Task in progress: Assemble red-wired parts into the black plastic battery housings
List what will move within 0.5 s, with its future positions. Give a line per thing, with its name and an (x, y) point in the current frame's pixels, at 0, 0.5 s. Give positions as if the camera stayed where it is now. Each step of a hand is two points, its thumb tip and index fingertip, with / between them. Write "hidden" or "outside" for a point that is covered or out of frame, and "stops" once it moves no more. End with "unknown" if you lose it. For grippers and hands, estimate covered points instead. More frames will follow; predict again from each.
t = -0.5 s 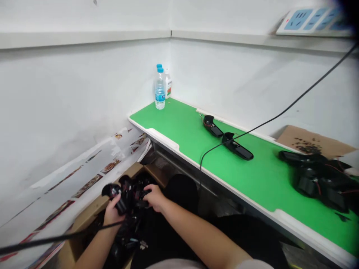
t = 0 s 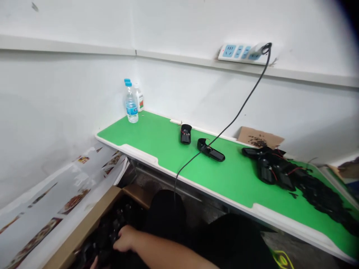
right hand: (115, 248)/(109, 244) (183, 132)/(187, 120)

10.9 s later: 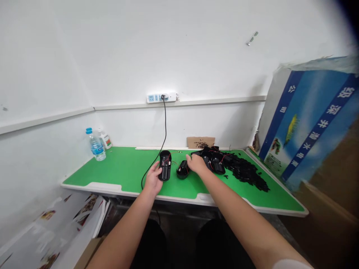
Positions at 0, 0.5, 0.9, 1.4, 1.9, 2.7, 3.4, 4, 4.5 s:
black battery housing with red wire: (164, 165) (188, 147) (188, 152) (190, 151) (190, 152) (185, 152) stops
left hand: (163, 168)/(159, 161) (190, 149)/(186, 140) (191, 154)/(188, 143) (190, 158)/(190, 144) (192, 157)/(193, 147) (187, 151)/(187, 145) (189, 152)/(185, 144) (189, 154)/(187, 147) (190, 154)/(187, 146)
right hand: (186, 156)/(188, 159) (188, 146)/(186, 142) (191, 153)/(190, 148) (190, 156)/(189, 156) (192, 155)/(190, 152) (191, 157)/(192, 144) (190, 157)/(190, 145) stops

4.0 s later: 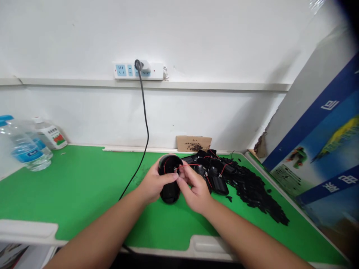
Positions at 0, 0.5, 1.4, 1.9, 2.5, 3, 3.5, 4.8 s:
black battery housing with red wire: (170, 175) (170, 175) (175, 188) (167, 179) (159, 170) (158, 164) (153, 160) hidden
left hand: (179, 176)/(175, 159) (180, 176)/(176, 159) (185, 177)/(183, 173) (177, 170)/(175, 170) (170, 163)/(169, 163) (166, 158)/(163, 154) (162, 155)/(159, 150) unknown
right hand: (179, 180)/(179, 160) (178, 179)/(177, 160) (188, 186)/(185, 168) (195, 160)/(188, 155) (232, 149)/(233, 158) (240, 180)/(239, 178) (232, 173)/(232, 171) (235, 174)/(232, 173)

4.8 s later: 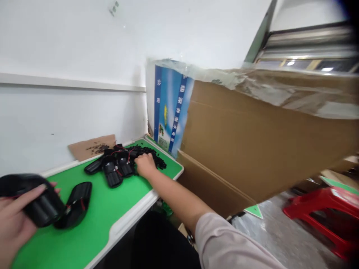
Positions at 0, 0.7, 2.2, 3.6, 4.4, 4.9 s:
black battery housing with red wire: hidden (31, 204) (36, 214) (50, 216) stops
small black plastic clip: hidden hidden (76, 191) (72, 198) (72, 193) (72, 196)
right hand: (138, 165)/(137, 164) (140, 171)/(138, 168) (75, 190)/(73, 185) (75, 192)/(74, 191) stops

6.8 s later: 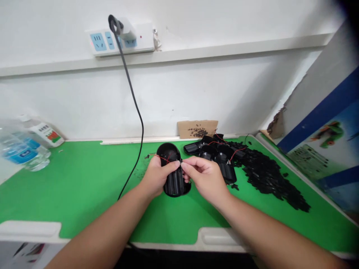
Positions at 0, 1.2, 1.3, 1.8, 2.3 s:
left hand: (182, 162)/(175, 159) (178, 165)/(173, 156) (179, 165)/(174, 157) (179, 170)/(171, 158) (180, 173)/(170, 162)
right hand: (181, 165)/(181, 166) (181, 172)/(180, 177) (181, 172)/(182, 181) (183, 176)/(182, 186) (183, 179)/(180, 188)

